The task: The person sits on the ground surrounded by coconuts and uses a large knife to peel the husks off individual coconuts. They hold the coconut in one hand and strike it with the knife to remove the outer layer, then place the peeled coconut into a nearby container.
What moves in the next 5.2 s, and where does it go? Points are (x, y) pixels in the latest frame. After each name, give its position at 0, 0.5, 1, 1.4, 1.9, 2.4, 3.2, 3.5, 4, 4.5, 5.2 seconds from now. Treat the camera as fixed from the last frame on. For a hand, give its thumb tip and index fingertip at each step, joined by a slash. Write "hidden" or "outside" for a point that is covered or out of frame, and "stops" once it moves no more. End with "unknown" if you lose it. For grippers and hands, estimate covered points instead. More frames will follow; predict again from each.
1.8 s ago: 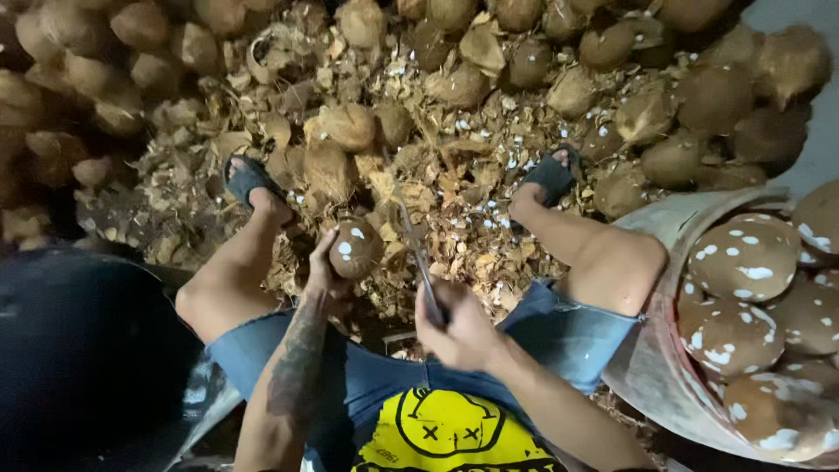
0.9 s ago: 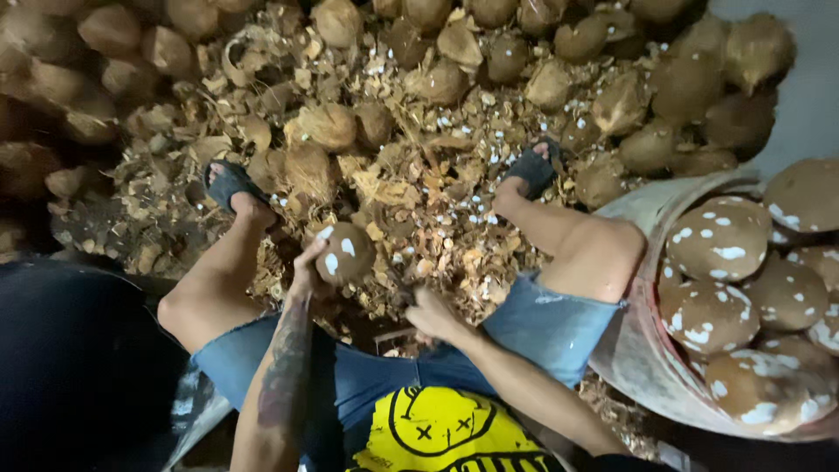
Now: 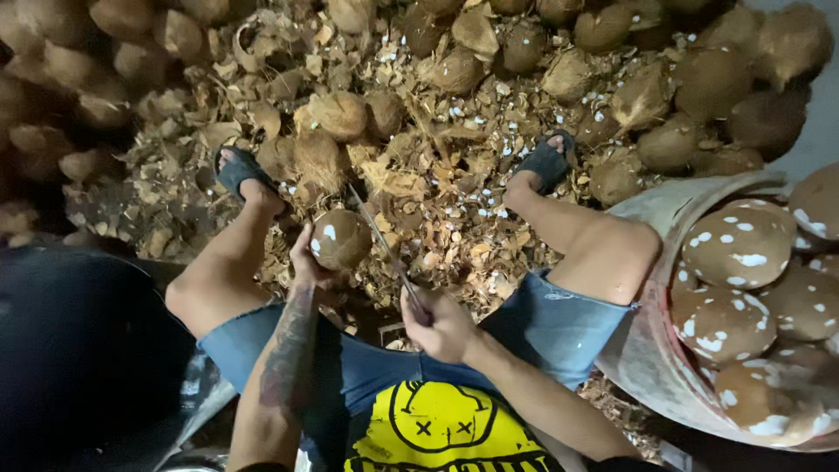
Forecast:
brown coconut with white patches: (340, 240) (340, 257) (343, 250) (348, 251) (349, 255) (345, 250) (337, 239) (338, 245) (344, 246) stops
large curved knife: (388, 252) (397, 255) (410, 286) (390, 279) (428, 255) (396, 256) (391, 260) (407, 269) (391, 276) (386, 262) (396, 286)
right hand: (405, 325)/(416, 344) (420, 325)/(431, 331) (405, 323)/(413, 332) (400, 327)/(405, 324) (403, 309)/(405, 309) (404, 317)/(409, 320) (387, 333)/(394, 344) (388, 324)/(397, 317) (395, 333)/(408, 346) (408, 333)/(415, 335) (403, 345)/(411, 344)

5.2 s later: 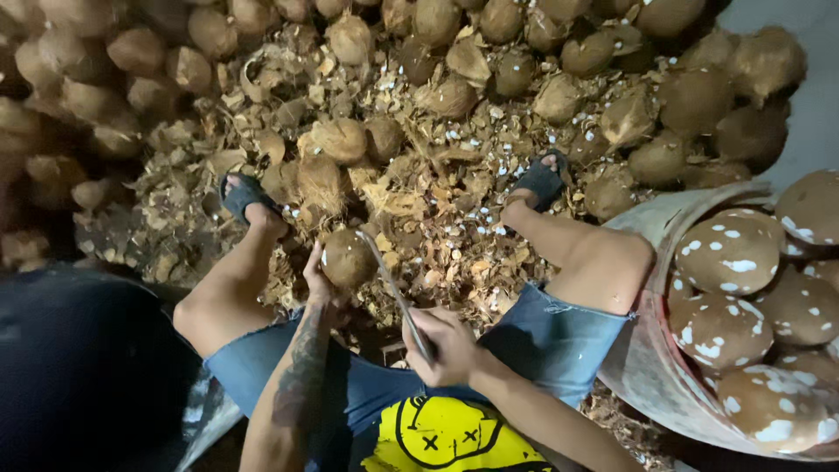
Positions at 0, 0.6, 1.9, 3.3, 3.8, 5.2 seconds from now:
large curved knife: (396, 295) (397, 264) (440, 272) (426, 296) (391, 275) (422, 289)
right hand: (403, 353)/(411, 352) (406, 331)/(412, 339) (407, 327)/(406, 327) (410, 340)/(411, 340) (403, 344)/(409, 340) (408, 330)/(408, 326)

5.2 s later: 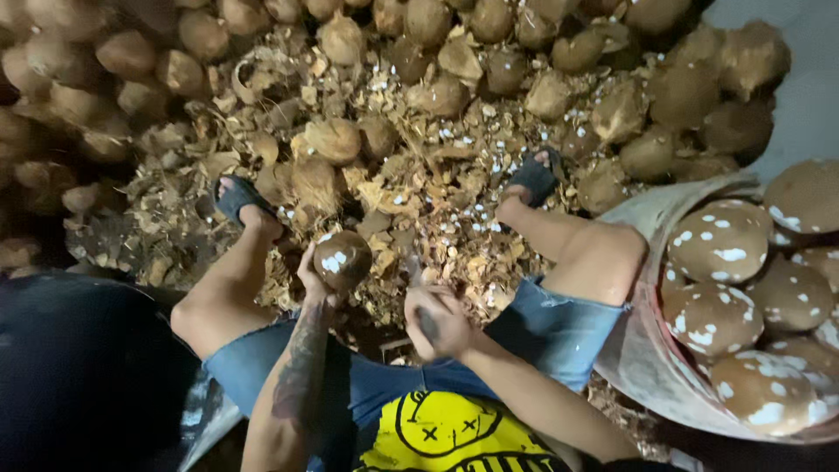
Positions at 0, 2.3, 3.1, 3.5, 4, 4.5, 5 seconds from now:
large curved knife: (418, 286) (493, 316) (434, 289) (394, 271) (384, 275) (436, 261) (397, 275)
left hand: (313, 246)/(335, 244) (310, 248)/(333, 245) (323, 244)/(344, 247) (304, 249)/(327, 240) (321, 241)/(326, 230) (333, 244)/(344, 245) (315, 245)/(334, 231)
right hand: (405, 327)/(406, 323) (425, 333)/(431, 341) (421, 342)/(420, 352) (414, 324)/(418, 326) (397, 319)/(403, 323) (424, 301)/(422, 300) (392, 338)/(404, 364)

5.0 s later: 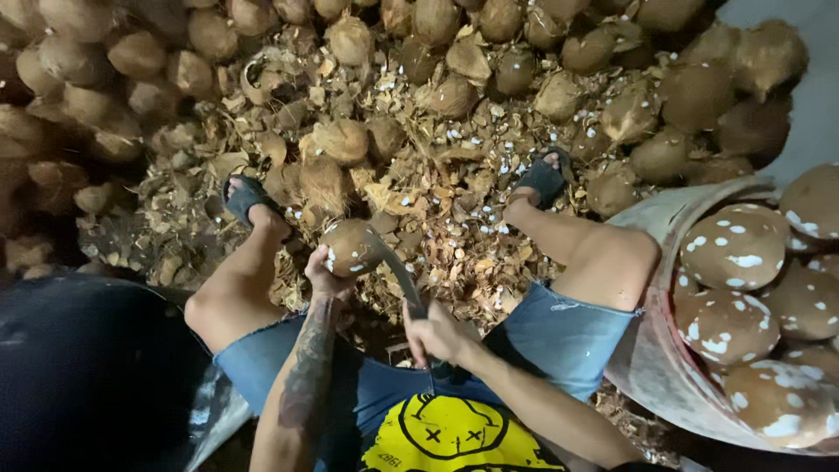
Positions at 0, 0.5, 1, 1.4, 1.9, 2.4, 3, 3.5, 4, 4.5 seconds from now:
brown coconut with white patches: (351, 248) (358, 265) (355, 258) (352, 256) (349, 256) (354, 269) (346, 264) (344, 257) (350, 256) (355, 256)
large curved knife: (402, 278) (422, 298) (398, 248) (394, 280) (403, 254) (505, 353) (438, 297) (407, 266) (395, 273) (386, 272)
left hand: (321, 248)/(340, 234) (338, 246)/(347, 240) (323, 248)/(344, 238) (333, 244)/(344, 234) (318, 249)/(336, 240) (329, 250)/(351, 250) (323, 247)/(344, 245) (303, 245)/(336, 229) (328, 245)/(342, 243) (329, 250)/(348, 240)
right hand: (398, 342)/(410, 368) (412, 324)/(421, 331) (392, 318)/(396, 334) (410, 327)/(412, 322) (400, 319)/(408, 343) (426, 343)/(430, 347) (424, 342)/(429, 342) (415, 319)/(421, 326) (408, 322)/(412, 302) (399, 336)/(407, 335)

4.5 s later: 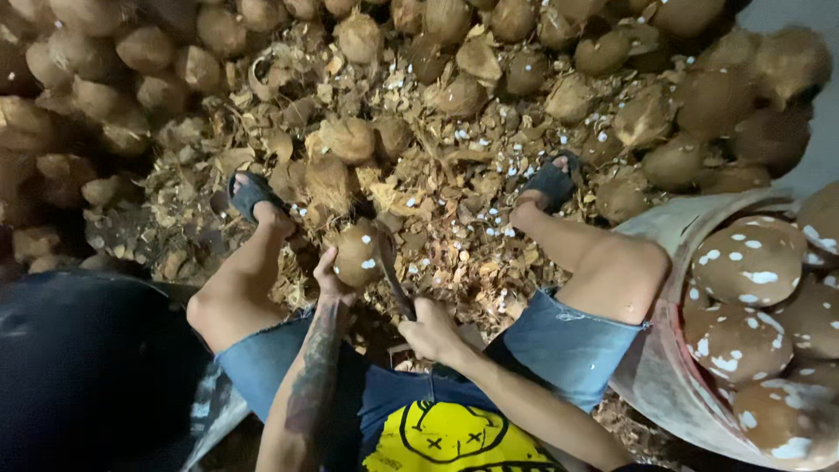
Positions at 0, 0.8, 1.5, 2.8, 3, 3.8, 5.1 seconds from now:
brown coconut with white patches: (359, 254) (350, 253) (361, 260) (370, 263) (370, 259) (364, 252) (368, 271)
large curved knife: (391, 273) (383, 278) (429, 298) (407, 270) (398, 323) (423, 262) (403, 278)
left hand: (333, 248)/(353, 238) (329, 242)/(346, 234) (337, 242)/(362, 240) (352, 242)/(371, 248) (355, 238)/(371, 246) (327, 236)/(357, 231) (347, 240)/(369, 241)
right hand: (401, 338)/(409, 337) (408, 331)/(411, 309) (424, 329)/(428, 323) (436, 325)/(437, 304) (422, 344)/(426, 306) (436, 321)/(443, 313) (419, 339)/(429, 313)

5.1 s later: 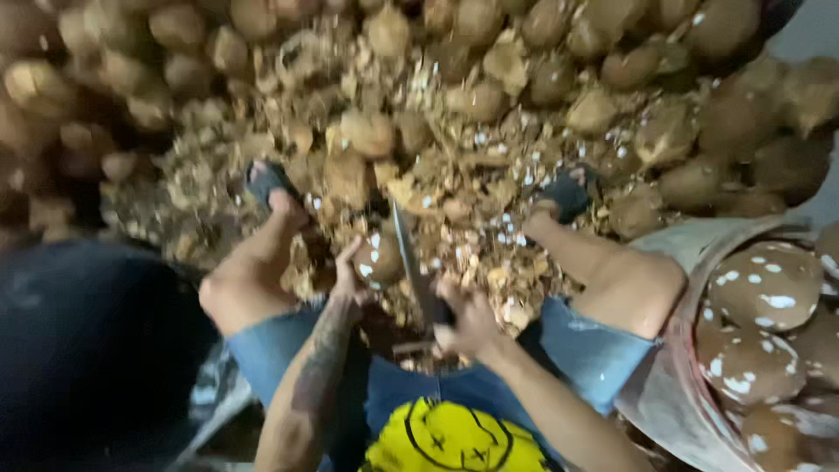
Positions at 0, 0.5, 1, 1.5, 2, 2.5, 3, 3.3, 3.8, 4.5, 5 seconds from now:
brown coconut with white patches: (379, 260) (371, 240) (364, 245) (379, 248) (368, 249) (369, 255) (375, 257) (376, 245) (373, 257) stops
large curved knife: (414, 269) (414, 249) (420, 248) (425, 263) (427, 280) (395, 292) (431, 299) (432, 260) (443, 274) (458, 228) (453, 214)
left hand: (361, 227)/(381, 230) (352, 237)/(372, 241) (337, 223)/(362, 226) (348, 231)/(370, 231) (338, 231)/(352, 235) (349, 231)/(368, 234) (360, 232)/(377, 240) (344, 222)/(366, 226) (353, 233)/(369, 235) (358, 238)/(370, 242) (360, 234)/(372, 239)
right hand: (428, 330)/(438, 305) (430, 318)/(441, 300) (431, 309)/(445, 314) (428, 313)/(433, 306) (431, 327)/(434, 322) (423, 328)/(426, 302) (424, 340)/(440, 307) (444, 312)/(453, 311) (440, 303)/(444, 308) (446, 262)/(460, 256) (446, 244)/(459, 238)

